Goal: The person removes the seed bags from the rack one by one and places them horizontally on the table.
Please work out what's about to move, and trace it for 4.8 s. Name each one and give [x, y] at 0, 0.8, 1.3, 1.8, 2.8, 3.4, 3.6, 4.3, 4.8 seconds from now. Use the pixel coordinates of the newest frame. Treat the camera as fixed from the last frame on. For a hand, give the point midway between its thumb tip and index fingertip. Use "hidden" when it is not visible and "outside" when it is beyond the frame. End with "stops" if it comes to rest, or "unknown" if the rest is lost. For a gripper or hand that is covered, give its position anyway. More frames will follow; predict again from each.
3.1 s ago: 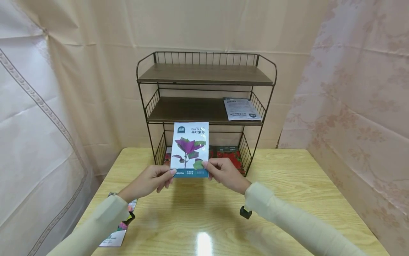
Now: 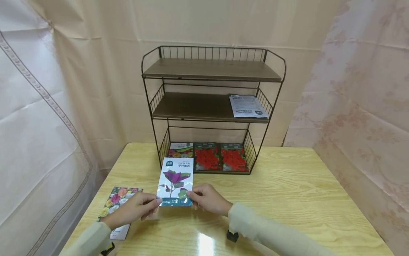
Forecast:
seed packet with purple leaf picture: [176, 181] [172, 185] [169, 190] [166, 194] [160, 201] [155, 205] [153, 209] stops
left hand: [158, 207] [153, 211] [150, 215] [148, 220] [140, 226] [136, 228] [136, 230] [133, 232] [132, 237]
right hand: [191, 199] [187, 204] [183, 208] [181, 212] [173, 218] [167, 223] [164, 226] stops

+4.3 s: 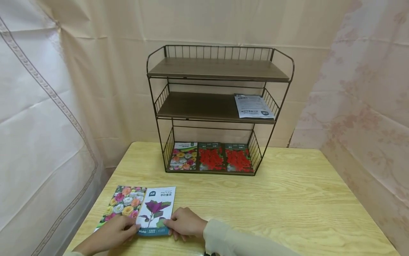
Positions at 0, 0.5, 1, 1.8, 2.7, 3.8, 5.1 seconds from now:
left hand: [137, 231] [136, 236] [137, 236] [146, 219] [173, 189] [199, 161] [227, 140]
right hand: [168, 229] [168, 229] [170, 229] [174, 222] [198, 190] [222, 163] [248, 142]

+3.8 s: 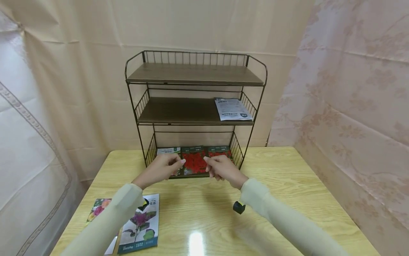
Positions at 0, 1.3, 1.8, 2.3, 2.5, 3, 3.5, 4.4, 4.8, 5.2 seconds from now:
left hand: [184, 165] [210, 142] [219, 140] [225, 134] [225, 131] stops
right hand: [207, 165] [230, 143] [235, 138] [241, 131] [244, 127] [246, 124] [245, 124] [249, 126] stops

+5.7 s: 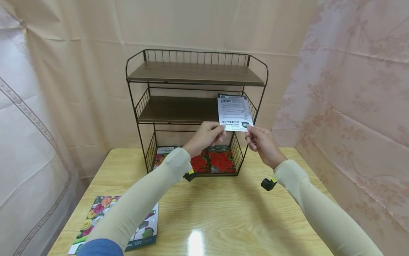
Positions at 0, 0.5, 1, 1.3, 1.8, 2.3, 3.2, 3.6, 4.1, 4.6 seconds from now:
white seed packet with printed text and barcode: [235, 113] [234, 115] [231, 117] [230, 118] [224, 122] [219, 125] [210, 130] [208, 134] [205, 139] [201, 145]
left hand: [226, 131] [225, 134] [222, 138] [220, 140] [214, 144] [209, 149] [200, 157] [197, 163] [194, 167] [191, 175]
right hand: [247, 131] [247, 134] [244, 137] [243, 139] [238, 143] [233, 147] [225, 156] [223, 161] [220, 167] [216, 174]

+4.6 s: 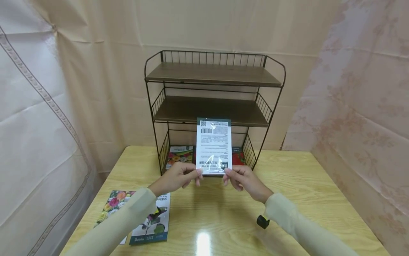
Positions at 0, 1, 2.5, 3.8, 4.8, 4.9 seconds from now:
white seed packet with printed text and barcode: [213, 146] [206, 158] [194, 176] [188, 190] [187, 200] [187, 200]
left hand: [202, 176] [194, 187] [182, 206] [175, 218] [175, 227] [175, 228]
right hand: [227, 176] [219, 186] [207, 204] [201, 218] [201, 225] [201, 226]

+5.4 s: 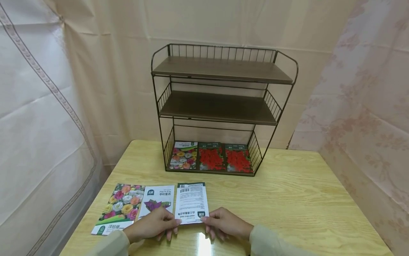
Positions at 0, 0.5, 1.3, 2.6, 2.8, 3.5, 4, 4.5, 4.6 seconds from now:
left hand: [179, 228] [179, 229] [177, 232] [177, 199] [178, 184] [175, 165] stops
right hand: [205, 226] [205, 231] [207, 235] [207, 225] [206, 208] [200, 172] [197, 170] stops

